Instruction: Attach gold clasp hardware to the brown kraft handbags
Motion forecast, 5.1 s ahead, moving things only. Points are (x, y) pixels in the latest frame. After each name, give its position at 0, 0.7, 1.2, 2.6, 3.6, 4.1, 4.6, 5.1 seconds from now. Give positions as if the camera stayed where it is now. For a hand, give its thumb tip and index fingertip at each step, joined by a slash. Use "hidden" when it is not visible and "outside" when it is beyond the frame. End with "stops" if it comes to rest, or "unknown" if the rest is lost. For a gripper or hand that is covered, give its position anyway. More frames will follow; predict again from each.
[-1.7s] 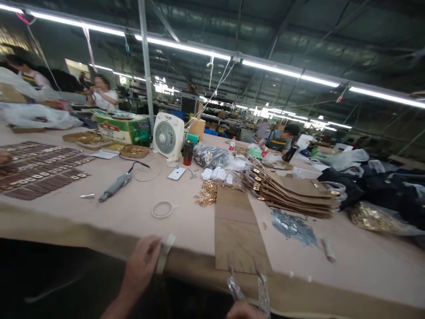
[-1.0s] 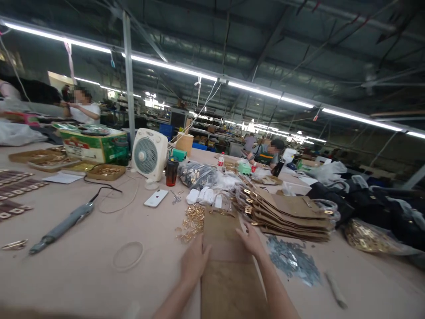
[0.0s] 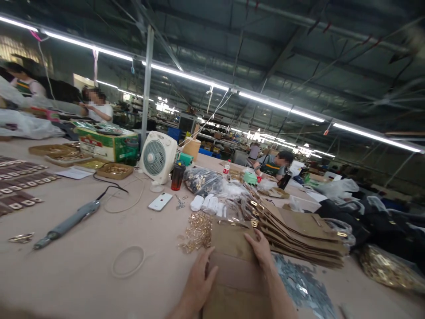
brown handbag panel with handles: (236, 284) outside outside outside outside outside outside outside
left hand: (215, 268)/(215, 249) outside/(207, 287) outside/(190, 283) (199, 284)/(197, 268) outside/(247, 307) outside/(242, 299) outside/(243, 296) outside/(244, 301)
right hand: (247, 233)/(253, 228) (264, 305)/(277, 288) outside/(263, 307) (249, 297)/(245, 292) (247, 294)/(264, 288) (242, 293)/(261, 284) (237, 281)/(243, 271) (248, 265)/(252, 259)

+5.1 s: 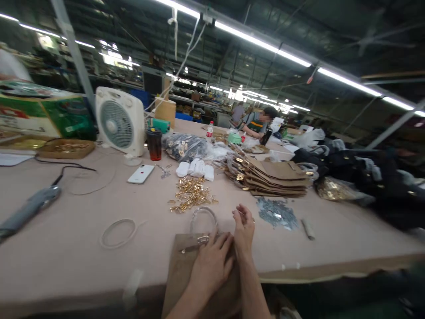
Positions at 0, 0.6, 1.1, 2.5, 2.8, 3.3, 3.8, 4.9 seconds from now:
brown handbag panel with handles: (201, 279) (205, 273) (208, 280) (207, 280) (209, 280) stops
small gold clasp fitting: (252, 220) (252, 220) (255, 218) (231, 244) (231, 245) (232, 245) (231, 243) (233, 242)
left hand: (230, 259)/(234, 237) (234, 255)/(237, 236) (233, 260)/(229, 230) (216, 246)/(217, 229) (223, 248)/(228, 235) (228, 245)/(229, 246) (227, 242)/(231, 240) (231, 248)/(233, 249)
right hand: (237, 211)/(240, 206) (267, 226)/(269, 221) (253, 219)/(253, 218) (231, 239)/(231, 239) (233, 241)/(231, 241) (233, 241)/(232, 241) stops

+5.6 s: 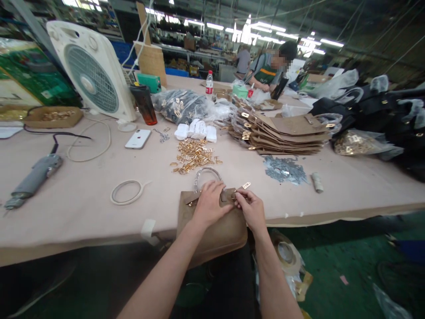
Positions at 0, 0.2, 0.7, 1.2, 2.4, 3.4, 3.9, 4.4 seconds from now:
left hand: (231, 205)/(227, 186) (232, 208)/(224, 186) (227, 211)/(219, 189) (229, 209)/(218, 191) (227, 190)/(220, 196) (190, 190)/(185, 182) (205, 200)/(188, 181) (209, 200)/(188, 184)
right hand: (236, 193)/(236, 192) (232, 195)/(234, 194) (233, 197)/(232, 193) (233, 198)/(232, 194) (232, 202)/(252, 188) (239, 198)/(248, 185) (240, 200)/(249, 185) (233, 203)/(243, 186)

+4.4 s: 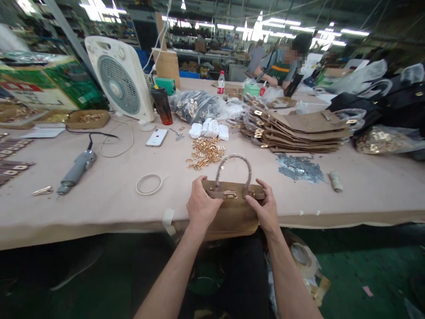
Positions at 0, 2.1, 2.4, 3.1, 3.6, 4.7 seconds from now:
brown handbag panel with handles: (230, 211) hidden (123, 312) (214, 235) (213, 223) (216, 221)

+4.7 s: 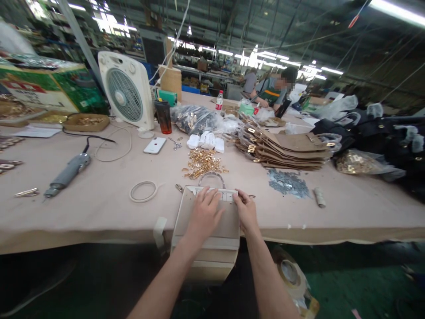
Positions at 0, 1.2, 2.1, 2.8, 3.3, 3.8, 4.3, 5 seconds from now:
brown handbag panel with handles: (209, 230) (205, 227) (208, 225) (210, 224) (209, 221) stops
left hand: (222, 210)/(224, 195) (208, 198)/(211, 194) (209, 193)/(210, 194) (208, 191)/(211, 191) (233, 201)/(235, 194) (235, 197)/(237, 194) (236, 198)/(236, 192) (234, 202)/(234, 194)
right hand: (234, 194)/(234, 190) (229, 198)/(225, 195) (230, 198)/(225, 195) (232, 197)/(229, 191) (241, 197)/(236, 188) (241, 198)/(237, 189) (292, 189)/(290, 184) (287, 182)/(285, 182)

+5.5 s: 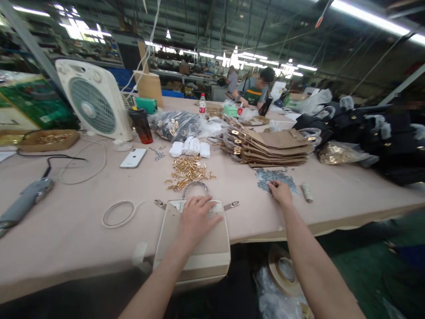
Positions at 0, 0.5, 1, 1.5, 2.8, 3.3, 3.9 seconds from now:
small gray metal backing plate: hidden (274, 184) (277, 185) (264, 190) (215, 206) stops
right hand: (269, 184)/(269, 183) (273, 182)/(271, 183) (278, 182)/(276, 180) (266, 186)/(265, 183) (218, 208)/(216, 207) stops

